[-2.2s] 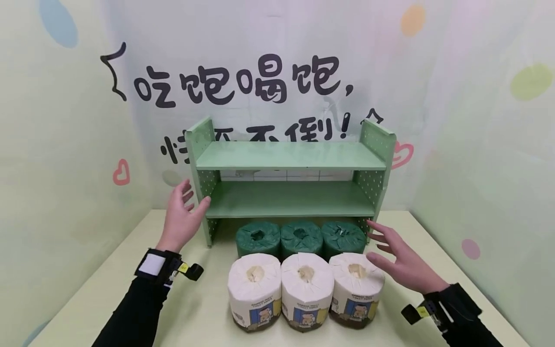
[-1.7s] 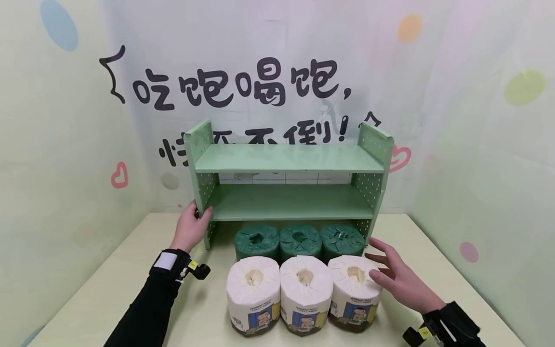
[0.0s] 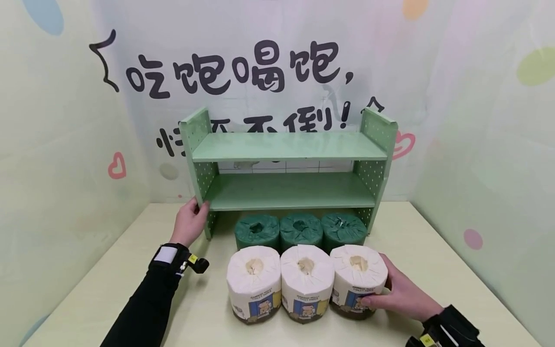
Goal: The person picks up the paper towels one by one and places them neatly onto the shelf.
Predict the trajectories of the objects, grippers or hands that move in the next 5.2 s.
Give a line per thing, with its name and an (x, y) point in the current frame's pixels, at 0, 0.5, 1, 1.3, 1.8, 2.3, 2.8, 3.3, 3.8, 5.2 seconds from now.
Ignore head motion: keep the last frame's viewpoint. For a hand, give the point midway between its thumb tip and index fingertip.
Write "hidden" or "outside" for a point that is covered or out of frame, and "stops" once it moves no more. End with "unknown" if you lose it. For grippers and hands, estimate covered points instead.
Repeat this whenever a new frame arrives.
white wrapped paper roll: (357, 281) (363, 281) (368, 278) (373, 275) (378, 262) (374, 239) (365, 221) (355, 203) (351, 196) (348, 186)
right hand: (354, 273) (359, 273) (366, 271) (373, 266) (379, 253) (375, 231) (362, 214) (353, 195) (352, 188) (348, 189)

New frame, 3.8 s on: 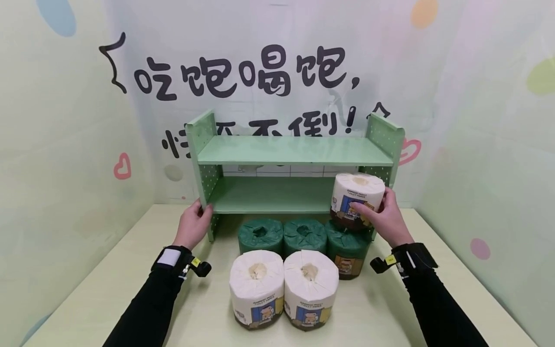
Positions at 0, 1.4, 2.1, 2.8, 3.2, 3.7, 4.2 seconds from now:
white wrapped paper roll: (356, 201) (353, 191) (348, 188) stops
right hand: (357, 193) (353, 194) (355, 190) (344, 195) (345, 195) (348, 199) (337, 226)

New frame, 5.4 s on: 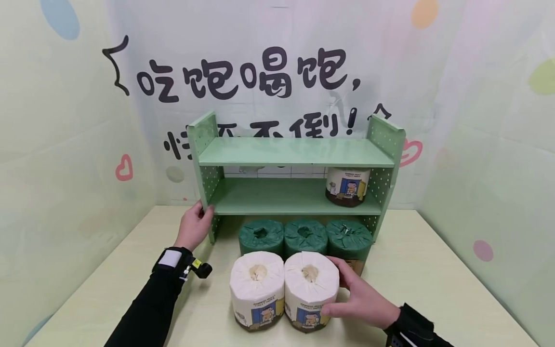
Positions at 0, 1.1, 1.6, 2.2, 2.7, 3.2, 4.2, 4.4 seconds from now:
white wrapped paper roll: (311, 291) (315, 294) (317, 296) (321, 295) (323, 293) (326, 286) (328, 257) (329, 253)
right hand: (313, 279) (312, 287) (311, 288) (316, 286) (319, 284) (322, 275) (324, 249) (325, 245)

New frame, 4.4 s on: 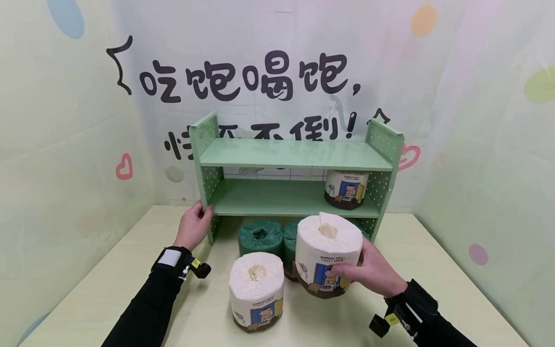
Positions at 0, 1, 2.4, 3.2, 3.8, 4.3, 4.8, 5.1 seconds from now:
white wrapped paper roll: (328, 254) (316, 218) (307, 201) (302, 193) (299, 189) stops
right hand: (324, 246) (312, 211) (306, 193) (304, 185) (298, 183) (298, 185) (304, 186) (305, 192)

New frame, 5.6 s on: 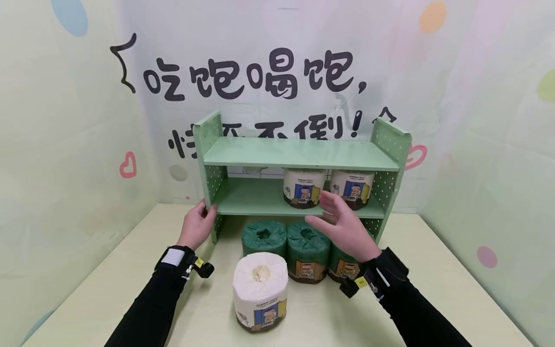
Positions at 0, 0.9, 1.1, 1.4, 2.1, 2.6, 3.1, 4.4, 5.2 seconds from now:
white wrapped paper roll: (260, 291) (260, 291) (260, 291) (260, 291) (260, 291) (262, 295) (262, 296) (261, 295) (264, 276)
right hand: (308, 204) (290, 237) (286, 243) (278, 259) (271, 277) (268, 283) (266, 284) (262, 284) (267, 266)

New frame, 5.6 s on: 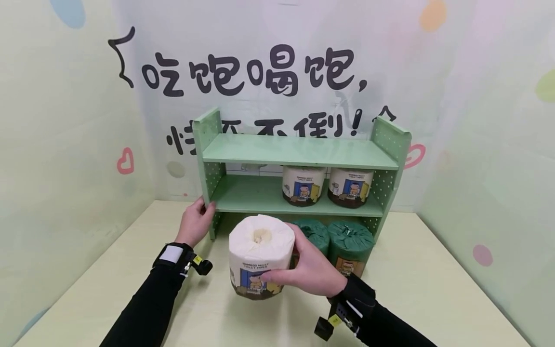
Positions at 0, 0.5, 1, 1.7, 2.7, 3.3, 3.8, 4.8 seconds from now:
white wrapped paper roll: (260, 256) (256, 238) (258, 216) (256, 203) (249, 191) (248, 188) stops
right hand: (260, 247) (256, 226) (256, 208) (256, 195) (256, 187) (253, 179) (253, 179) (254, 188)

